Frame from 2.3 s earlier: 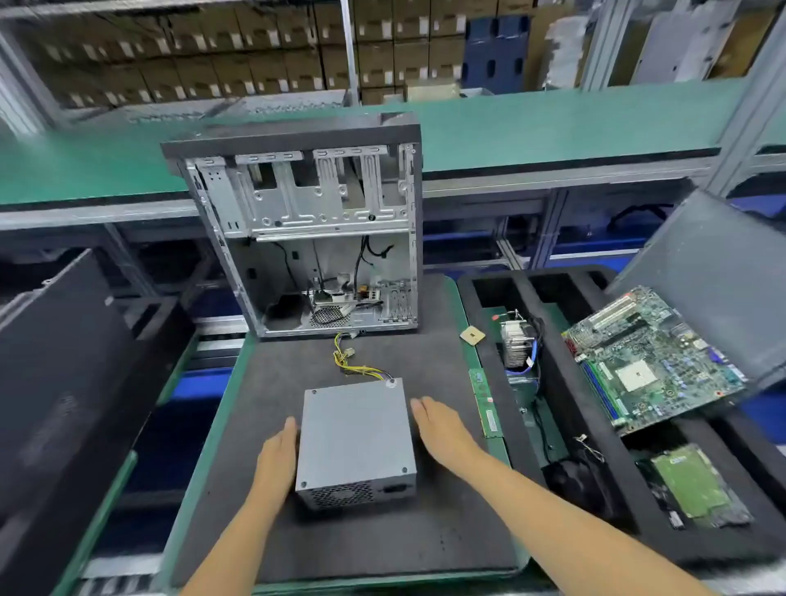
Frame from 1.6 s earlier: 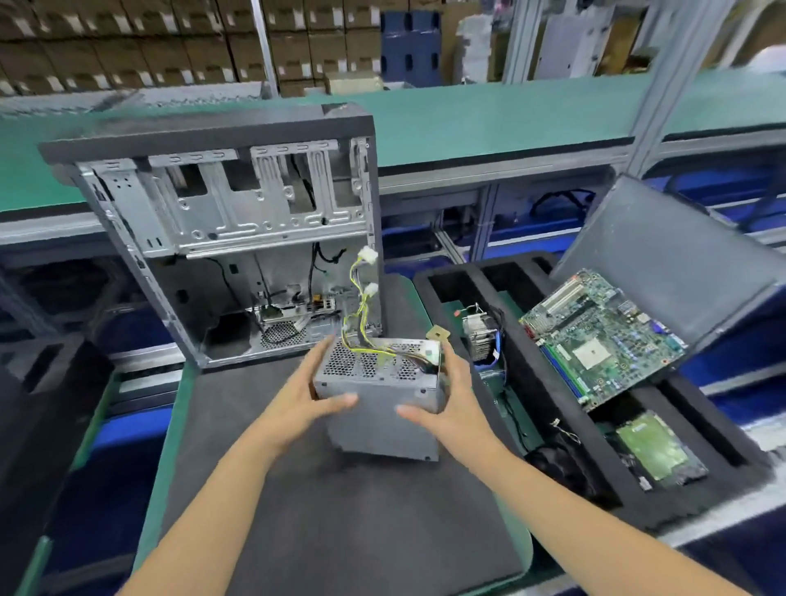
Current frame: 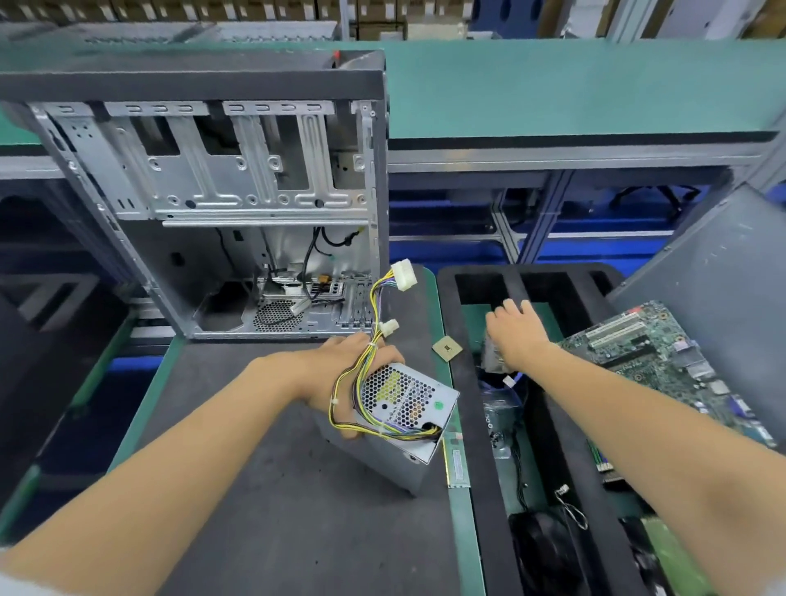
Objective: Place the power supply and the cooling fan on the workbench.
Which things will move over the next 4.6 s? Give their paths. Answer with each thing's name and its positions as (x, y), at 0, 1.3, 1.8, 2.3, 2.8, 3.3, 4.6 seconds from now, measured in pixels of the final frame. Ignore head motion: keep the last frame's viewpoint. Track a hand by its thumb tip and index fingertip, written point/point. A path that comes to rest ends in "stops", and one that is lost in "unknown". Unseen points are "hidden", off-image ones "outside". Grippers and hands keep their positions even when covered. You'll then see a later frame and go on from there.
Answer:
grey power supply with yellow wires: (391, 421) (300, 386) (342, 385) (411, 358) (460, 333) (492, 314) (503, 281)
round finned cooler heatsink: (495, 354) (392, 390) (373, 391) (355, 392) stops
blue data cable: (511, 380) (410, 471) (437, 449) (489, 387) (520, 372) hidden (501, 393)
left hand: (361, 439)/(399, 372) (263, 409)/(305, 329) (316, 404)/(360, 325) (389, 380)/(422, 300) (442, 352)/(466, 286) (485, 333)/(498, 270) (527, 266)/(464, 255)
right hand: (509, 348)/(498, 320) (373, 428)/(380, 357) (449, 454)/(452, 445) (483, 403)/(485, 411) (550, 389)/(542, 382) (555, 395)/(541, 350) (510, 286)/(514, 287)

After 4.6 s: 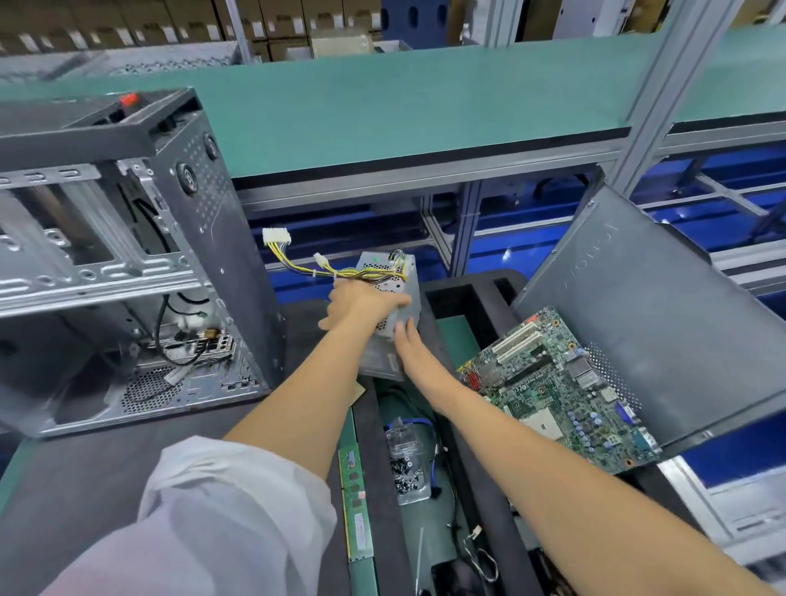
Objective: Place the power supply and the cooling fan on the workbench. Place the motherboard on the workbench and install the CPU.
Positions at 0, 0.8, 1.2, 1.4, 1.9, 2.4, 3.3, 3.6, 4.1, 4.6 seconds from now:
grey power supply with yellow wires: (391, 313) (396, 333) (399, 342) stops
square CPU chip: (356, 392) (356, 392) (356, 392) (356, 392) hidden hidden (373, 418) (377, 421) (356, 442) hidden
green motherboard: (559, 393) (559, 393) (559, 393) (559, 393) (559, 393) (559, 393) (546, 409) (542, 409) (532, 390) (306, 570)
left hand: (409, 296)/(348, 291) (390, 345)/(375, 328) (388, 353)/(380, 337) (361, 353)/(363, 340) (341, 387)/(354, 383) (305, 413)/(307, 401) (376, 398)/(379, 414) (385, 402)/(387, 415) (371, 424)/(366, 433) (187, 496)/(207, 530)
right hand: (393, 321)/(407, 316) (404, 337)/(407, 332) (411, 341)/(422, 342) (419, 353)/(423, 361) (416, 481)/(401, 442) (335, 404)/(336, 370) (553, 371)/(601, 349) (538, 364)/(572, 371) (516, 347)/(546, 346) (232, 457)/(335, 473)

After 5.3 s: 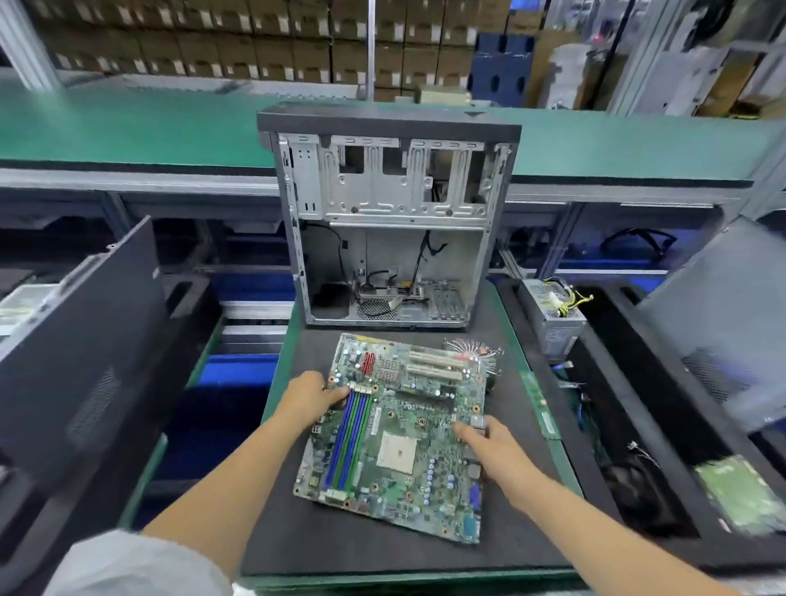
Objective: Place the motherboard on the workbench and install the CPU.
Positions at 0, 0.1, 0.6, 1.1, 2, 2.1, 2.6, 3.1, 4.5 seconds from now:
green motherboard: (399, 435) (395, 438) (382, 431) (375, 427) (413, 436) (416, 438) (421, 431) stops
left hand: (347, 385)/(323, 398) (348, 382)/(323, 390) (373, 351)/(355, 338) (382, 360)/(385, 343) (394, 374)/(393, 354) (392, 373)/(392, 350) (396, 413)/(387, 406) (387, 410)/(382, 411) (361, 361)/(389, 370)
right hand: (450, 421)/(463, 420) (446, 436)/(459, 448) (401, 475)/(424, 480) (371, 470)/(377, 514) (414, 482)/(419, 529) (423, 479)/(438, 536) (394, 438)/(418, 426) (401, 399)/(409, 396) (369, 398)/(363, 371)

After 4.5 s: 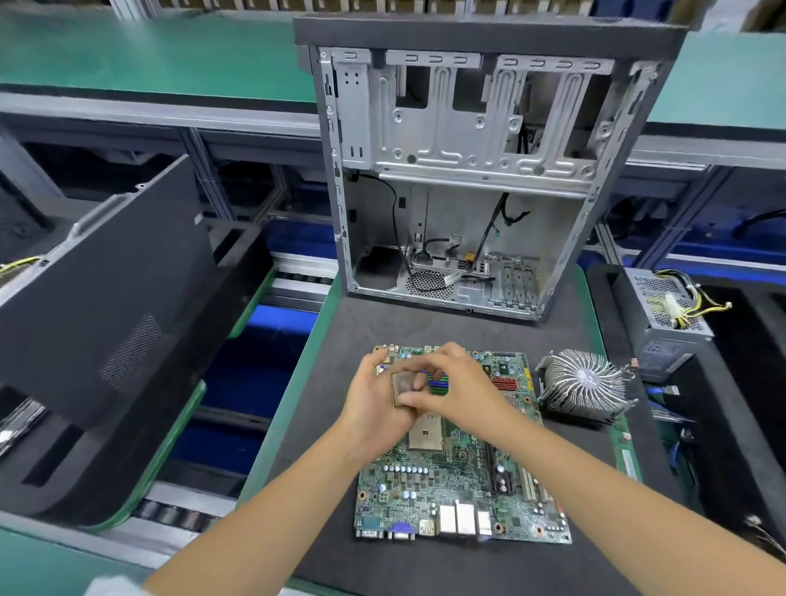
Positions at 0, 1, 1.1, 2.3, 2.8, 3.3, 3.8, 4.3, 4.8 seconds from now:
square CPU chip: (404, 386) (405, 384) (404, 384) (408, 371) (408, 376) (400, 387) (411, 395) (424, 427) (424, 427)
left hand: (394, 350)/(426, 368) (397, 381)/(421, 374) (397, 381)/(421, 377) (402, 364)/(430, 359) (405, 341)/(426, 370) (412, 342)/(426, 388) (418, 321)/(408, 394) (415, 366)/(414, 399) (404, 380)/(400, 402)
right hand: (396, 398)/(396, 362) (400, 404)/(393, 348) (397, 403)/(392, 349) (408, 395)/(409, 333) (408, 401)/(407, 355) (398, 420)/(407, 369) (411, 421)/(421, 386) (417, 454)/(423, 418) (420, 456)/(427, 421)

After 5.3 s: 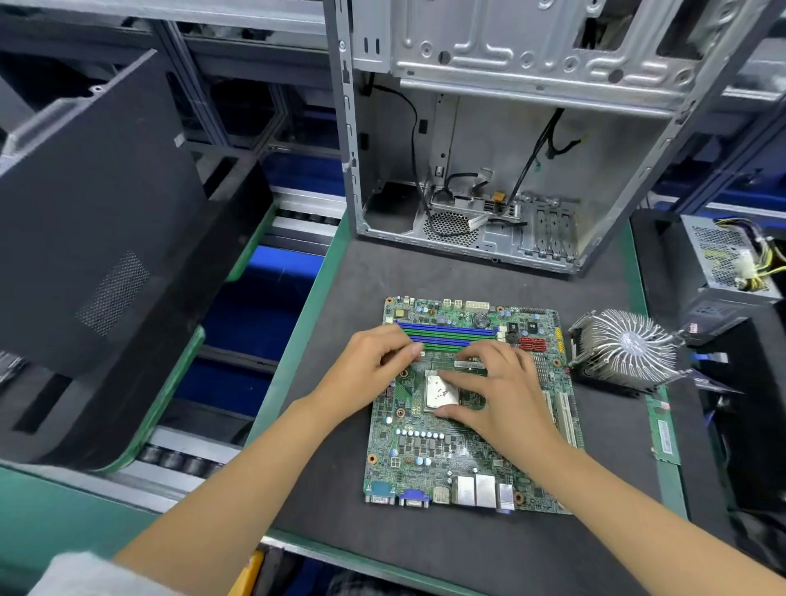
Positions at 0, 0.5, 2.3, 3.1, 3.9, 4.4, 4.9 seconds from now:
left hand: (418, 342)/(409, 361) (421, 352)/(414, 366) (449, 372)/(423, 395) (435, 391)/(417, 388) (441, 383)/(420, 393) (462, 371)/(444, 369) (458, 380)/(442, 375)
right hand: (436, 415)/(440, 378) (436, 420)/(443, 382) (445, 384)/(472, 403) (437, 402)/(467, 415) (444, 352)/(464, 392) (448, 424)/(476, 409) (459, 426)/(476, 408)

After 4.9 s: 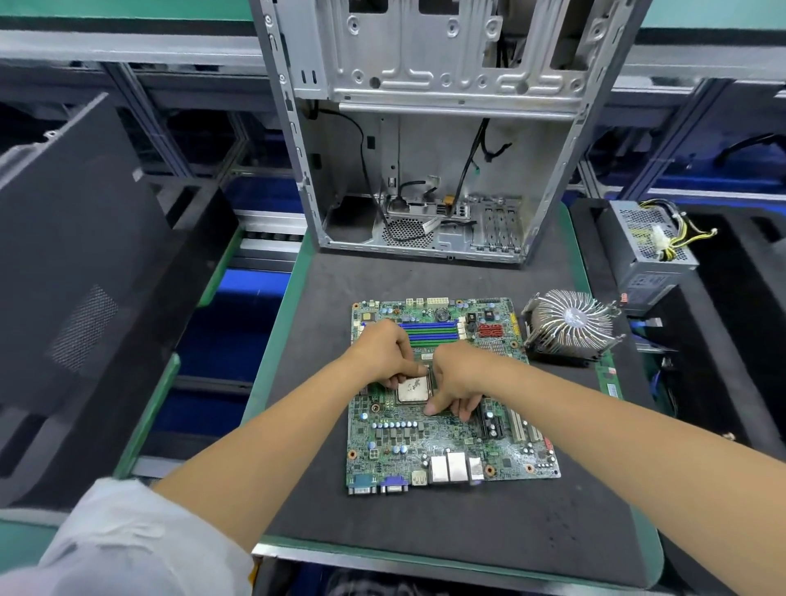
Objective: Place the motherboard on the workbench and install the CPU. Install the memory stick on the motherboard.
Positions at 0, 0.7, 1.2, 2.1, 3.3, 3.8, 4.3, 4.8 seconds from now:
green memory stick: (608, 379) (608, 379) (608, 379) (617, 383) (500, 299) (401, 298) (407, 283) (439, 282)
left hand: (425, 371)/(410, 368) (452, 350)/(438, 350) (581, 326)/(585, 324) (552, 331)/(558, 326) (472, 272)/(469, 295) (378, 299)/(383, 306) (367, 313)/(356, 328) (359, 315)/(356, 330)
right hand: (430, 413)/(444, 395) (450, 384)/(469, 368) (666, 359)/(681, 376) (611, 375)/(610, 376) (492, 294)/(497, 297) (400, 292)/(403, 297) (424, 286)/(427, 288) (453, 285)/(451, 290)

